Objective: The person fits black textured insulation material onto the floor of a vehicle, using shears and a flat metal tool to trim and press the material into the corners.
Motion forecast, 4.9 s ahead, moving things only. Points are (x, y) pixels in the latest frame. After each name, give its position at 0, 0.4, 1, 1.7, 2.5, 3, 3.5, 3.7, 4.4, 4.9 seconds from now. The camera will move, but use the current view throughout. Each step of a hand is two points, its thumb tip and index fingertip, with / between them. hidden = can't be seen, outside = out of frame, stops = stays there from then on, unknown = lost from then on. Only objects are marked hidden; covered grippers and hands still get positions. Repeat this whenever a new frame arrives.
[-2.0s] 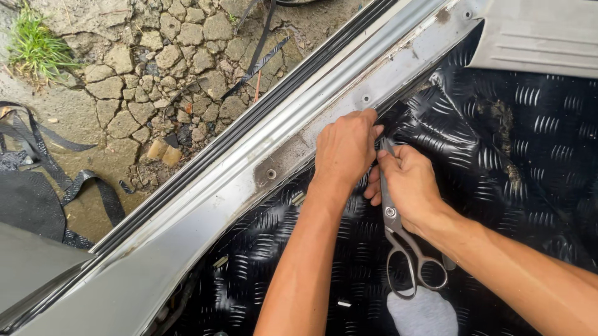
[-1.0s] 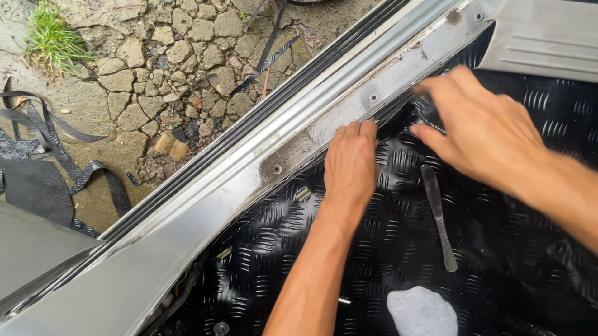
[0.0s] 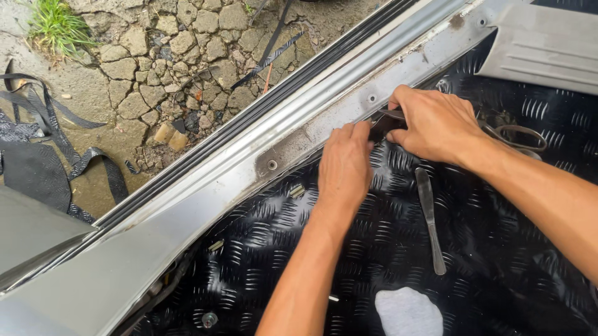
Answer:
large metal shears: (467, 126) (460, 123) (447, 120) (458, 123) (475, 124) (464, 124) (463, 125) (462, 122) (461, 125) (462, 116)
black diamond-textured mat: (439, 215) (437, 213) (433, 211) (445, 218) (450, 223) (443, 219) (442, 222) (441, 220) (440, 220) (439, 210)
left hand: (368, 144)/(368, 130) (361, 144)/(364, 140) (362, 144)/(364, 142) (364, 138)/(364, 133) (369, 138)/(356, 124) (366, 138)/(354, 123) (383, 150)/(376, 139) (374, 149)/(377, 139) (377, 141)/(376, 131) (366, 131)/(366, 120)
right hand: (391, 138)/(396, 107) (390, 133)/(388, 120) (396, 130)/(387, 120) (384, 128)/(391, 113) (394, 136)/(395, 115) (386, 130)/(396, 115) (385, 132)/(391, 115) (384, 131)/(390, 113) (386, 131)/(399, 117) (385, 123)/(396, 108)

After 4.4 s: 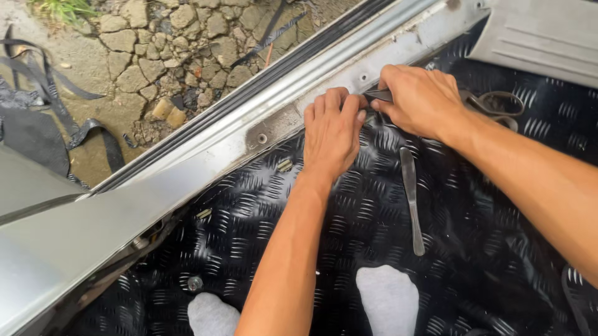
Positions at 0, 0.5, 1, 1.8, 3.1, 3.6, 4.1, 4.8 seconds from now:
large metal shears: (448, 103) (449, 93) (452, 103) (455, 97) (449, 77) (456, 79) (455, 88) (451, 90)
black diamond-textured mat: (420, 196) (422, 187) (422, 200) (424, 196) (417, 174) (420, 183) (420, 192) (423, 186)
left hand: (364, 116)/(364, 105) (356, 107)/(356, 96) (351, 126)/(348, 116) (356, 122)/(349, 101) (357, 105)/(345, 97) (365, 107)/(346, 101) (363, 108)/(361, 96) (363, 150)/(353, 114)
right hand: (375, 107)/(389, 93) (374, 99)/(386, 84) (367, 113)/(384, 93) (362, 102)/(387, 83) (363, 103)/(368, 49) (376, 112)/(379, 62) (375, 112)/(381, 58) (384, 120)/(370, 92)

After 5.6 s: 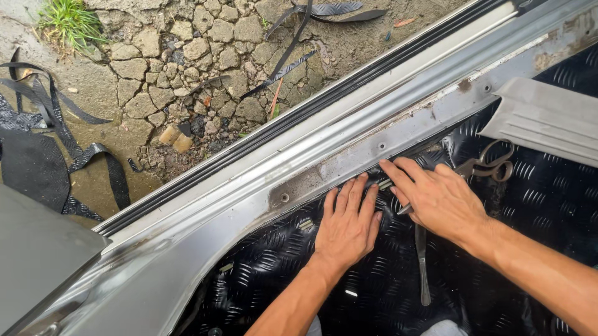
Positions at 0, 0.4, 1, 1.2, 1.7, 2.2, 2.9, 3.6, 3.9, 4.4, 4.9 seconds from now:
large metal shears: (460, 174) (461, 173) (460, 175) (459, 174) (459, 174) (462, 176) (414, 205) (372, 205) stops
black diamond-textured mat: (432, 252) (431, 252) (430, 253) (430, 255) (426, 255) (431, 259) (414, 268) (399, 270) stops
left hand: (378, 216)/(373, 185) (379, 215)/(373, 184) (371, 210)/(371, 175) (373, 206)/(371, 175) (370, 208)/(366, 175) (369, 211)/(367, 177) (288, 242)/(281, 219) (288, 237)/(281, 218) (281, 234)/(284, 220) (284, 231)/(287, 220) (282, 239)/(287, 218)
right hand: (405, 201)/(389, 167) (398, 198)/(386, 167) (407, 207)/(385, 171) (406, 206)/(383, 173) (405, 205)/(383, 173) (399, 189)/(388, 168) (360, 238)/(327, 209) (328, 239)/(302, 208) (320, 237)/(301, 216) (314, 221)/(304, 211) (320, 223)/(303, 209)

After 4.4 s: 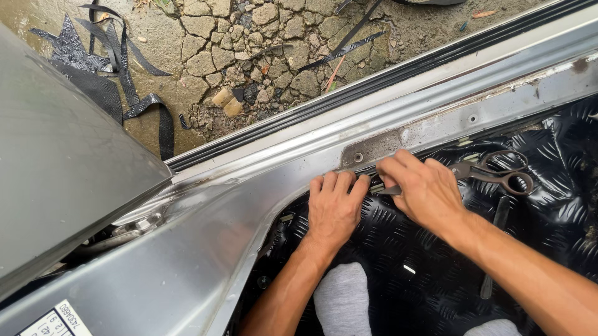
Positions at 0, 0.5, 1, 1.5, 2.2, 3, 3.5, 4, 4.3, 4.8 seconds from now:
left hand: (358, 188)/(365, 176) (353, 195)/(365, 173) (357, 190)/(363, 169) (361, 192)/(363, 173) (361, 193)/(363, 174) (358, 208)/(356, 175) (364, 204)/(358, 173) (363, 203)/(356, 174) (362, 212)/(359, 177) (367, 216)/(365, 180)
right hand: (391, 181)/(383, 169) (396, 185)/(380, 168) (397, 186)/(377, 167) (403, 194)/(380, 172) (399, 196)/(382, 173) (403, 208)/(380, 167) (404, 210)/(378, 168) (403, 202)/(375, 168) (411, 214)/(380, 167) (411, 199)/(381, 163)

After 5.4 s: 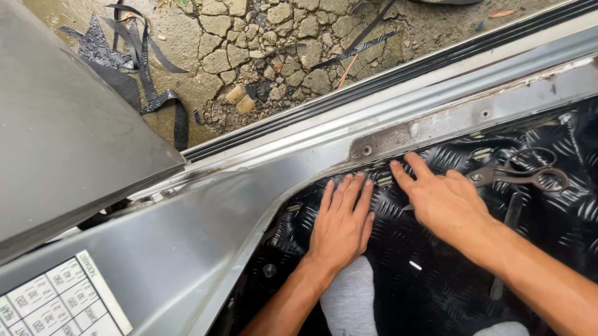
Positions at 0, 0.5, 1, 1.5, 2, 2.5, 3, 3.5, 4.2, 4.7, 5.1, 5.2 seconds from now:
large metal shears: (484, 176) (442, 203) (434, 199) (415, 199) (386, 200) (389, 201) (386, 195) (393, 202) (440, 267) (473, 304) (484, 305) (484, 305)
black diamond-textured mat: (500, 241) (492, 241) (494, 236) (490, 239) (492, 238) (492, 236) (494, 233) (487, 238) (526, 254) stops
left hand: (372, 213)/(369, 179) (358, 224)/(342, 188) (357, 221)/(344, 189) (339, 232)/(326, 199) (300, 233)/(290, 208) (289, 231)/(291, 206) (291, 226)/(291, 200) (286, 227)/(283, 199) (326, 239)/(325, 212) (462, 201)/(477, 175) (563, 145)/(551, 125) (577, 132)/(562, 113)
right hand: (426, 202)/(395, 161) (377, 213)/(354, 173) (371, 209)/(347, 178) (354, 208)/(327, 182) (330, 218)/(303, 191) (332, 228)/(306, 194) (331, 217)/(303, 192) (335, 219)/(303, 189) (355, 259)/(363, 245) (411, 311)/(412, 272) outside (588, 153)/outside

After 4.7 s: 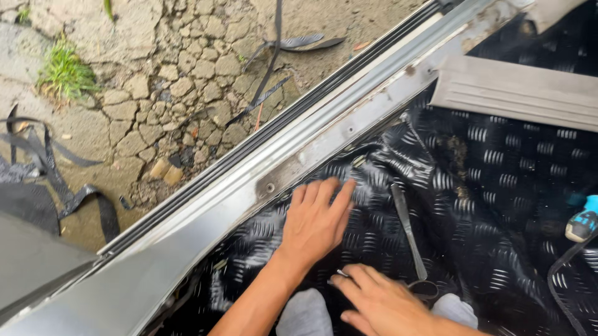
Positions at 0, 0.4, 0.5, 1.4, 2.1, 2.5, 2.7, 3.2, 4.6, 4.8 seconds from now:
large metal shears: (397, 289) (394, 305) stops
gray ribbed plastic trim panel: (523, 91) (568, 97) (564, 91) (527, 116) (526, 215) (543, 191) stops
black diamond-textured mat: (430, 229) (430, 229) (430, 229) (442, 206) (444, 197) (441, 194) (443, 195) (471, 196) outside outside
left hand: (348, 207)/(349, 182) (413, 135)/(401, 121) (423, 121)/(409, 109) (431, 113)/(435, 94) (450, 163)/(447, 141) (433, 113)/(427, 82) (432, 112)/(426, 86) (436, 112)/(449, 105) (439, 129)/(447, 113) (451, 133)/(469, 118)
right hand: (342, 317)/(336, 280) (443, 128)/(460, 73) (439, 134)/(451, 59) (481, 77)/(450, 46) (480, 148)/(486, 152) (461, 143)/(441, 114) (462, 141)/(439, 111) (463, 139)/(443, 110) (486, 140)/(474, 102) (494, 143)/(490, 118)

